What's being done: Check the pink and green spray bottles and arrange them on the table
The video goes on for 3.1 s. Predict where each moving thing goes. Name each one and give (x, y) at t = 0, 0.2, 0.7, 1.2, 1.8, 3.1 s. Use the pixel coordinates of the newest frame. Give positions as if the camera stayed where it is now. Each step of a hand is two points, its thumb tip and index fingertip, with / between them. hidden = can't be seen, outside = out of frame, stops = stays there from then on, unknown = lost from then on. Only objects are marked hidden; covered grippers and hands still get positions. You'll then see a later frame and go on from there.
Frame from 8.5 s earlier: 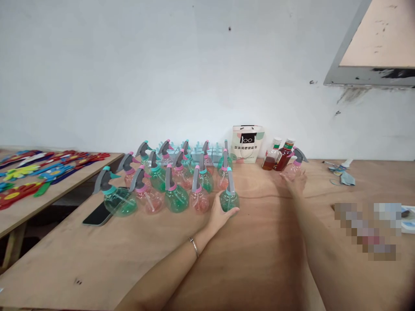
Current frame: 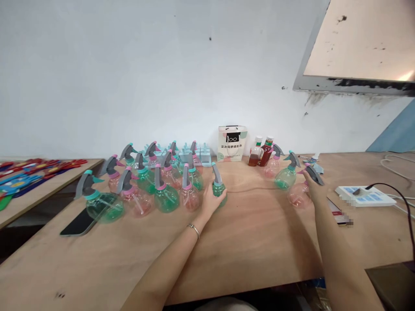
green spray bottle with teal collar: (219, 188) (219, 189) (227, 189) (232, 201) (229, 193) (226, 194)
left hand: (224, 189)/(217, 181) (224, 189)/(217, 181) (230, 197)/(225, 184) (233, 212)/(225, 191) (199, 195)/(182, 182) (202, 198)/(187, 184)
right hand: (303, 170)/(306, 167) (302, 170)/(306, 168) (251, 196)/(258, 177) (228, 188)/(224, 179) (234, 172)/(228, 164) (231, 172)/(229, 168)

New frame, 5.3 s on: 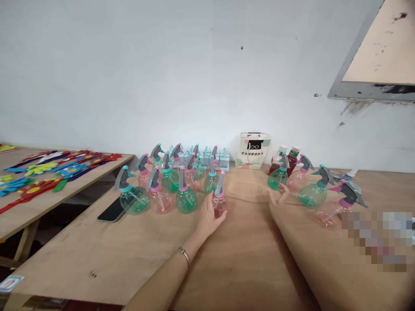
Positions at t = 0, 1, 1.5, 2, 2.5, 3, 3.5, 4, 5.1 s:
pink spray bottle: (219, 201) (249, 212) (250, 206) (250, 209) (250, 206) (263, 200) (293, 194) (293, 191) (295, 190)
green spray bottle with teal collar: (211, 180) (214, 181) (221, 191) (221, 192) (221, 191) (221, 191) (221, 191) (221, 191) (241, 208)
left hand: (224, 210)/(213, 191) (223, 184)/(210, 174) (229, 199)/(217, 185) (229, 200)/(217, 185) (229, 200)/(217, 184) (229, 200)/(217, 184) (229, 200)/(216, 184) (228, 200)/(216, 184) (234, 201)/(225, 190)

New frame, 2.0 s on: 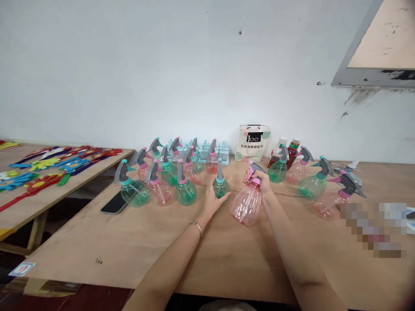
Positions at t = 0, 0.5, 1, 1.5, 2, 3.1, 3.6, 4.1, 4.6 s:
pink spray bottle: (247, 200) (248, 197) (260, 191) (291, 186) (292, 183) stops
green spray bottle with teal collar: (220, 185) (220, 184) (220, 184) (220, 184) (220, 184) (239, 200) (241, 205) stops
pink spray bottle: (212, 162) (212, 162) (212, 162) (212, 162) (212, 162) (212, 162) (214, 157) (218, 182) (216, 187)
left hand: (228, 193)/(216, 178) (228, 193)/(216, 178) (228, 193)/(216, 178) (227, 193)/(215, 177) (227, 193)/(215, 177) (232, 193)/(223, 183) (220, 158)/(210, 151) (221, 189)/(211, 178) (220, 194)/(211, 186)
right hand: (252, 176)/(251, 174) (254, 175)/(252, 169) (262, 166)/(259, 167) (294, 167)/(298, 166) (291, 173)/(293, 172) (234, 182)/(230, 177) (242, 180)/(235, 171) (243, 178)/(236, 170) (245, 180)/(241, 176)

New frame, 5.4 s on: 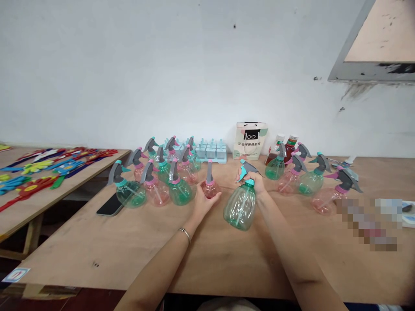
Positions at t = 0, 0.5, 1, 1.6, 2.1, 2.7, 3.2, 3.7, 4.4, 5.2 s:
green spray bottle with teal collar: (241, 202) (238, 203) (239, 202) (298, 202) (305, 196) stops
pink spray bottle: (209, 186) (209, 186) (209, 186) (210, 185) (210, 186) (221, 191) (233, 199) (235, 193) (231, 195) (231, 198)
green spray bottle with pink collar: (180, 188) (180, 188) (180, 188) (180, 188) (180, 188) (180, 188) (180, 188) (189, 188) (204, 192) (204, 191)
left hand: (219, 193)/(206, 181) (218, 193)/(206, 181) (219, 193)/(206, 181) (218, 193)/(206, 181) (218, 193)/(206, 181) (226, 200)/(217, 185) (215, 196)/(205, 185) (195, 184)/(183, 177) (207, 190)/(202, 184) (208, 190)/(201, 184)
right hand: (244, 177)/(238, 170) (241, 178)/(238, 173) (242, 178)/(237, 173) (303, 179)/(305, 180) (308, 176)/(311, 178) (250, 194)/(252, 180) (227, 187)/(222, 172) (236, 174)/(232, 165) (236, 177)/(232, 171) (234, 178)/(227, 170)

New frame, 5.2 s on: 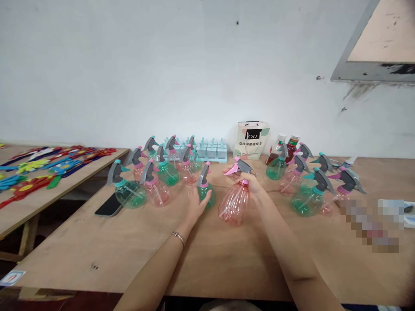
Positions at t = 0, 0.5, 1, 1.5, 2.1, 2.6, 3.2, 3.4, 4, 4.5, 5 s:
pink spray bottle: (235, 200) (234, 197) (244, 184) (251, 169) (256, 163) stops
green spray bottle with pink collar: (206, 191) (206, 191) (206, 191) (206, 191) (205, 192) (210, 190) (232, 198) (235, 202) stops
pink spray bottle: (188, 169) (188, 169) (188, 169) (188, 169) (188, 169) (188, 169) (188, 169) (188, 166) (203, 190) stops
left hand: (209, 191)/(203, 184) (209, 191)/(203, 186) (209, 190)/(203, 185) (208, 190)/(203, 182) (208, 190)/(203, 184) (213, 194)/(205, 183) (196, 172)/(178, 163) (198, 167)/(184, 158) (212, 196)/(199, 188) stops
right hand: (237, 178)/(230, 170) (238, 177)/(234, 170) (245, 165)/(243, 160) (244, 170)/(255, 163) (252, 171)/(263, 164) (219, 189)/(227, 168) (231, 180)/(226, 174) (236, 180)/(230, 171) (240, 176)/(235, 171) stops

